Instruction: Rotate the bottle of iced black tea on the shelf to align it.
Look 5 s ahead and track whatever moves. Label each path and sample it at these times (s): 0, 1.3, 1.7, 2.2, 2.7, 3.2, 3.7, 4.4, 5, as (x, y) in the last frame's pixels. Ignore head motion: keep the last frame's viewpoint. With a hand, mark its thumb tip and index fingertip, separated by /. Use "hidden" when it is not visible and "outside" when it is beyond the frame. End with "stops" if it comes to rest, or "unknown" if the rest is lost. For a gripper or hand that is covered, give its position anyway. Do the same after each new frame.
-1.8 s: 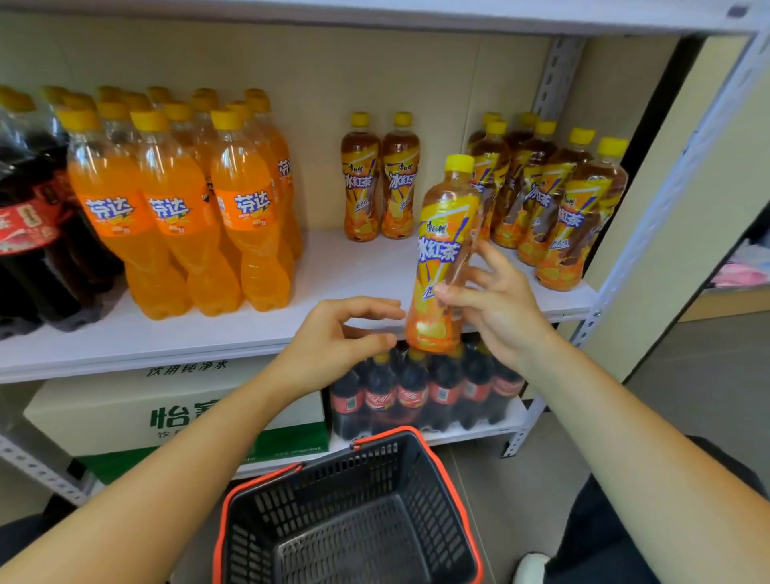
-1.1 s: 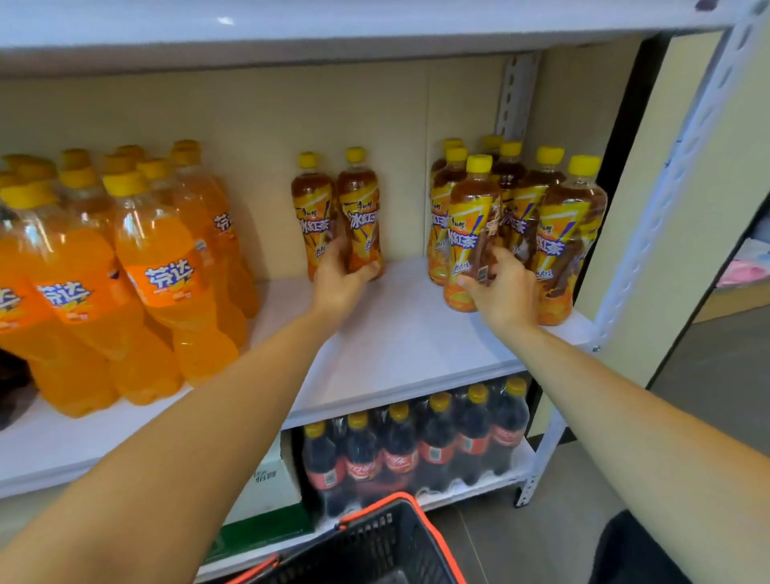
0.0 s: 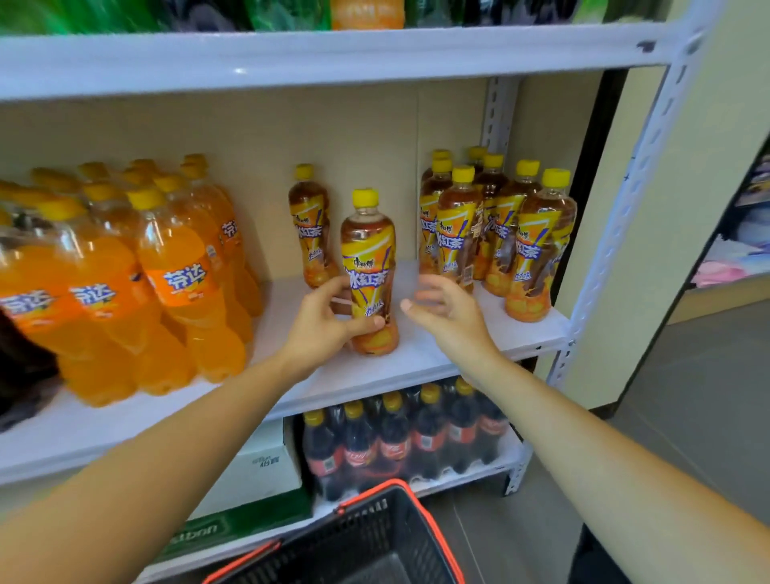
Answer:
iced black tea bottle with torn label: (369, 272) (319, 455) (320, 456) (319, 455) (291, 486) (303, 497) (307, 476) (315, 470) (317, 478)
left hand: (383, 322)/(367, 285) (320, 383)/(319, 354) (328, 397)/(313, 347) (304, 367)/(305, 349) (300, 368)/(306, 353) (320, 381)/(321, 354) (311, 367)/(301, 351) (312, 374)/(302, 354) (304, 373)/(296, 354)
right hand: (402, 303)/(415, 280) (350, 407)/(337, 400) (341, 410)/(327, 400) (358, 403)/(328, 406) (344, 406)/(324, 407) (331, 405)/(333, 419) (333, 436)/(340, 382) (338, 440)/(336, 432) (355, 438)/(355, 401)

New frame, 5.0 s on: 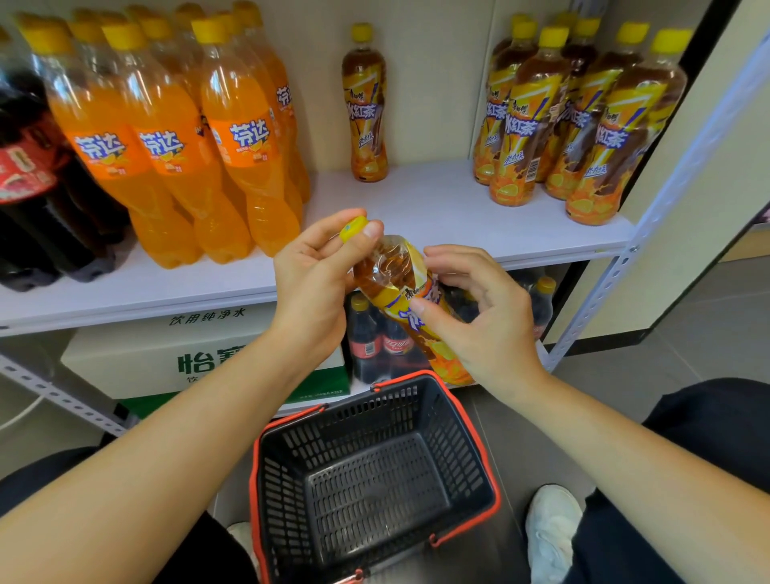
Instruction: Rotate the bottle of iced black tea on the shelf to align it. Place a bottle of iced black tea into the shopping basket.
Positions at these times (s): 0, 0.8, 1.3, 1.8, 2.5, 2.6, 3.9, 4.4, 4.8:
iced black tea bottle with torn label: (409, 303) (407, 314) (408, 315) (415, 321) (377, 409) (370, 418) (368, 475) stops
left hand: (377, 232)/(366, 216) (374, 222)/(378, 203) (364, 246)/(383, 238) (369, 285)/(375, 232) (340, 372)/(351, 319) (323, 394)/(343, 338) (266, 487)/(269, 433) (311, 373)/(304, 379) (345, 271)/(336, 249)
right hand: (418, 303)/(423, 266) (399, 336)/(406, 276) (408, 344)/(413, 274) (413, 332)/(417, 288) (379, 413)/(378, 377) (372, 422)/(371, 387) (377, 477)/(374, 460) (381, 377)/(373, 374) (386, 204)/(397, 183)

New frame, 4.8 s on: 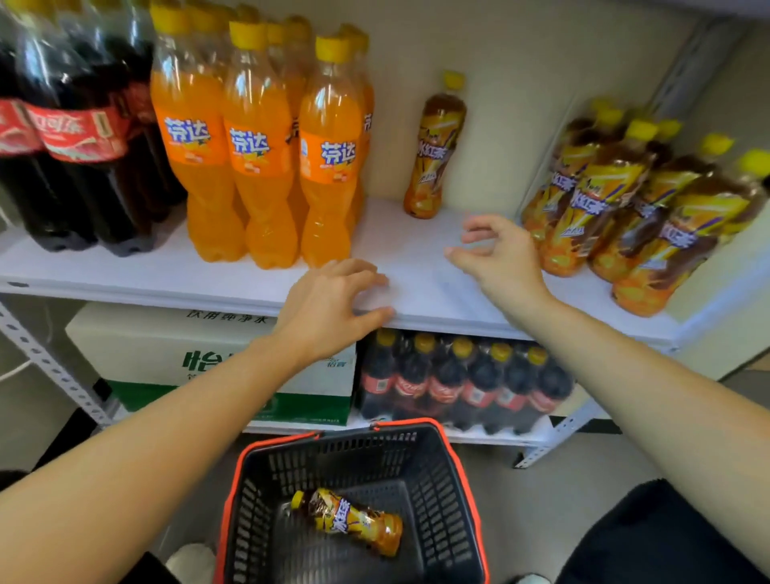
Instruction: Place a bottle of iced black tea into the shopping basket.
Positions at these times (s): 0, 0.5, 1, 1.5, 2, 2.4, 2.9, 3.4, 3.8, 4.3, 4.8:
iced black tea bottle with yellow cap: (434, 146) (436, 144) (464, 203) (471, 332) (435, 321) (428, 302) (435, 281) (417, 282) (446, 340) (447, 361) (498, 314)
left hand: (391, 306)/(385, 281) (393, 307)/(382, 286) (387, 293)/(387, 287) (452, 303)/(464, 271) (440, 303)/(411, 261) (396, 288)/(385, 234) (387, 283)/(389, 251) (387, 262)/(378, 236) (460, 342)/(436, 270) (432, 297)/(461, 280) (433, 354)/(443, 321)
right hand: (445, 248)/(460, 229) (414, 187)/(436, 161) (440, 240)/(466, 214) (450, 379)/(478, 336) (428, 386)/(433, 326) (458, 354)/(466, 329) (509, 323)/(503, 300) (488, 334)/(461, 323) (426, 376)/(449, 316) (426, 393)/(452, 325) (488, 326)/(480, 303)

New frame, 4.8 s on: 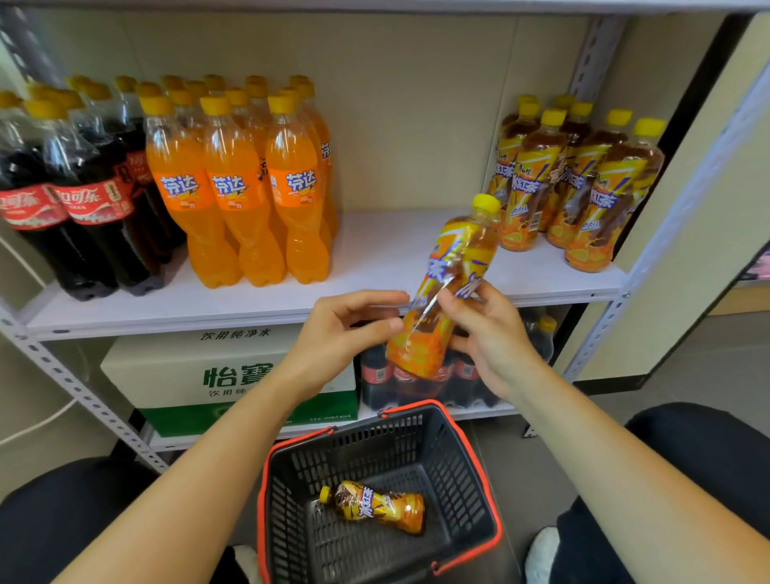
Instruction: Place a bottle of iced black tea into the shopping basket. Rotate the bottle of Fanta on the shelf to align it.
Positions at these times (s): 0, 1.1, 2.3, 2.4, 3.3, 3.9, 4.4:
iced black tea bottle with yellow cap: (448, 287) (471, 259) (556, 199) (556, 199) (568, 199) stops
left hand: (398, 325)/(404, 299) (409, 340)/(425, 299) (472, 262)/(454, 247) (504, 247)/(472, 221) (564, 219)/(530, 180) (510, 255)/(508, 235) (291, 243)/(286, 228)
right hand: (440, 296)/(437, 281) (454, 288)/(463, 255) (563, 248)/(612, 230) (555, 250)/(609, 220) (558, 253)/(623, 220) (551, 256)/(580, 235) (402, 280)/(403, 264)

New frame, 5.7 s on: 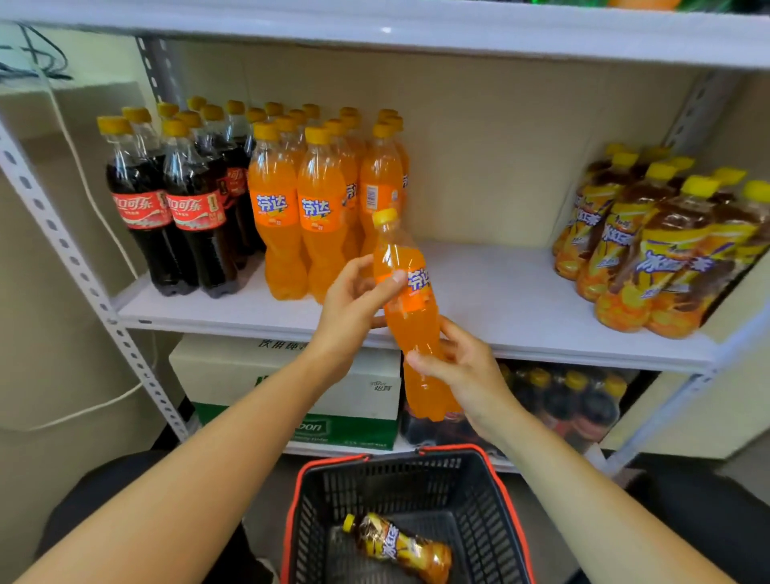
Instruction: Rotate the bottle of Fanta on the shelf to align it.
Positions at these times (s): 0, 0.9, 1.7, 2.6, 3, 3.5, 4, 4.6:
orange Fanta bottle: (410, 313) (451, 302) (452, 294) (454, 329) (466, 353) (475, 376) (484, 379) (510, 352)
left hand: (400, 272)/(389, 259) (451, 257)/(440, 256) (438, 259)/(424, 243) (447, 282)/(447, 256) (475, 325)/(475, 289) (457, 329)/(467, 325) (457, 314)/(459, 291) (492, 407)/(494, 309)
right hand: (404, 348)/(409, 313) (459, 341)/(469, 321) (473, 343)/(475, 322) (448, 369)/(456, 331) (442, 375)/(452, 331) (454, 411)/(463, 348) (460, 402)/(477, 338) (506, 344)/(504, 321)

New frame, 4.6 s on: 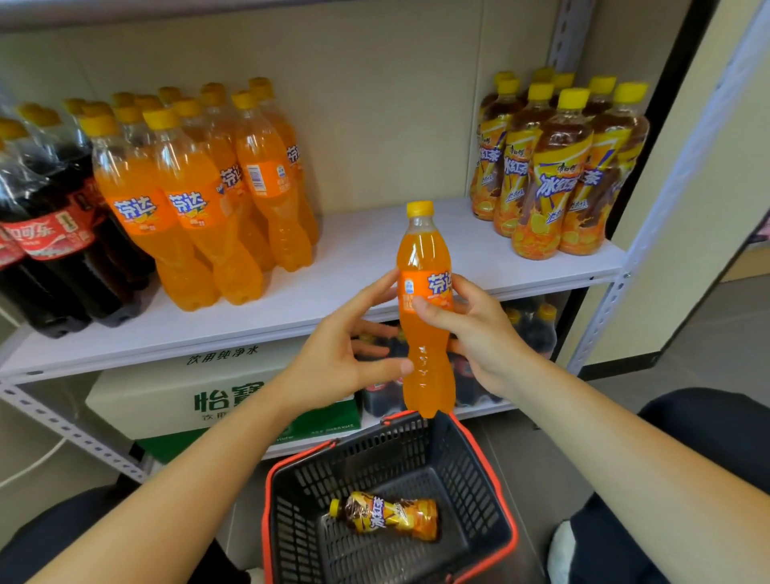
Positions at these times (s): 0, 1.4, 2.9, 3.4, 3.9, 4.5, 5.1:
orange Fanta bottle: (425, 307) (441, 270) (421, 185) (431, 162) (436, 140) (425, 133) (425, 133)
orange Fanta bottle: (269, 182) (269, 182) (269, 180) (287, 180) (333, 181) (364, 190) (376, 230)
left hand: (414, 366)/(398, 267) (382, 293)/(398, 264) (316, 242)/(252, 210) (321, 239)/(284, 223) (356, 248)/(341, 221) (391, 259)/(373, 225) (337, 226)/(345, 205)
right hand: (415, 300)/(416, 277) (446, 264)/(447, 257) (408, 231)/(439, 172) (415, 224)/(431, 205) (424, 191)/(434, 183) (390, 219)/(382, 207) (402, 242)/(376, 241)

